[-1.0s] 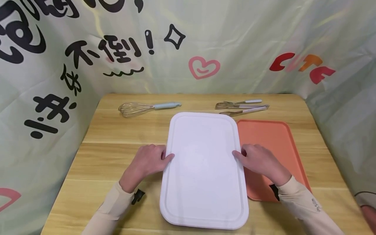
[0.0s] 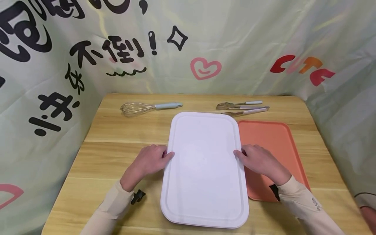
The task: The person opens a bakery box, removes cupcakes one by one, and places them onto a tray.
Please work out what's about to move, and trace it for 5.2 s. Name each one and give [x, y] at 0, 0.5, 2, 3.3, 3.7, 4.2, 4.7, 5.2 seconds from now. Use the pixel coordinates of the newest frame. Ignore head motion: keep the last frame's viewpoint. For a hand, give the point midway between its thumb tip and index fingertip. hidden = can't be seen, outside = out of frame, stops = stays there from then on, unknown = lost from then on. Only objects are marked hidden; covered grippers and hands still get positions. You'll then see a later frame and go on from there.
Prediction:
white plastic box lid: [204, 166] [203, 166] [166, 163] [133, 165] [122, 166] [114, 169] stops
left hand: [171, 158] [168, 159] [128, 162] [93, 172] [83, 178] [74, 184] [76, 184] [79, 182]
right hand: [245, 157] [244, 156] [204, 140] [166, 132] [151, 127] [138, 129] stops

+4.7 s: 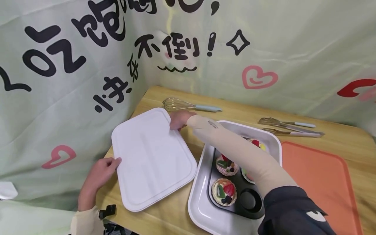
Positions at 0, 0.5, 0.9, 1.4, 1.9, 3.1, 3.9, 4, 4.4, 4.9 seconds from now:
left hand: [118, 165] [119, 163] [121, 165] [122, 168] [124, 169] [197, 165] [208, 162] stops
right hand: [178, 126] [178, 128] [177, 130] [177, 130] [178, 129] [209, 145] [221, 180] [220, 183] [220, 191] [226, 194]

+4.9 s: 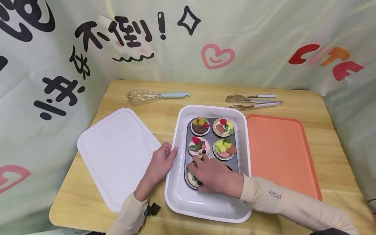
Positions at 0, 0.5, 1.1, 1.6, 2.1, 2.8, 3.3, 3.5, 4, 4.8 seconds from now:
cream cupcake with berries and green leaves: [197, 176] [197, 176] [198, 175] [197, 174] [197, 172] [210, 154] [232, 130] [238, 121] [253, 110] [260, 115]
right hand: [198, 178] [198, 178] [198, 177] [197, 178] [198, 174] [210, 155] [230, 132] [238, 122] [251, 111] [260, 115]

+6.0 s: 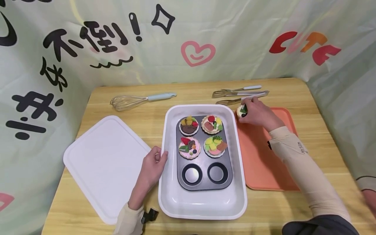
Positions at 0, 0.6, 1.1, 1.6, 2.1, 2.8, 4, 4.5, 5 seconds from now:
right hand: [244, 111] [242, 111] [244, 109] [244, 108] [232, 117] [216, 134] [206, 142] [210, 146] [211, 146]

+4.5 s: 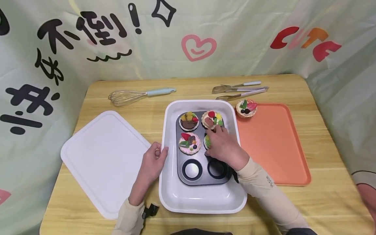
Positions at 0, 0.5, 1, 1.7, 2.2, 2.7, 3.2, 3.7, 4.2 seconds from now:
cupcake with yellow and green fruit topping: [213, 142] [213, 141] [212, 141] [213, 139] [213, 137] [220, 130] [229, 125] [244, 121] [257, 119]
right hand: [210, 142] [212, 142] [213, 142] [212, 141] [212, 136] [221, 131] [230, 126] [244, 122] [258, 121]

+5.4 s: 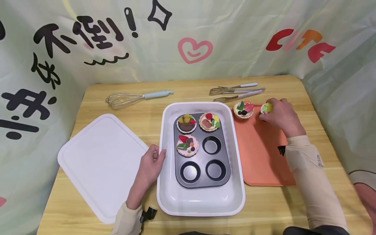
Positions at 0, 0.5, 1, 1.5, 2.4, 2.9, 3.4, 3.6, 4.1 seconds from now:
right hand: [268, 109] [269, 108] [271, 107] [271, 107] [273, 102] [272, 95] [253, 95] [248, 96] [231, 99]

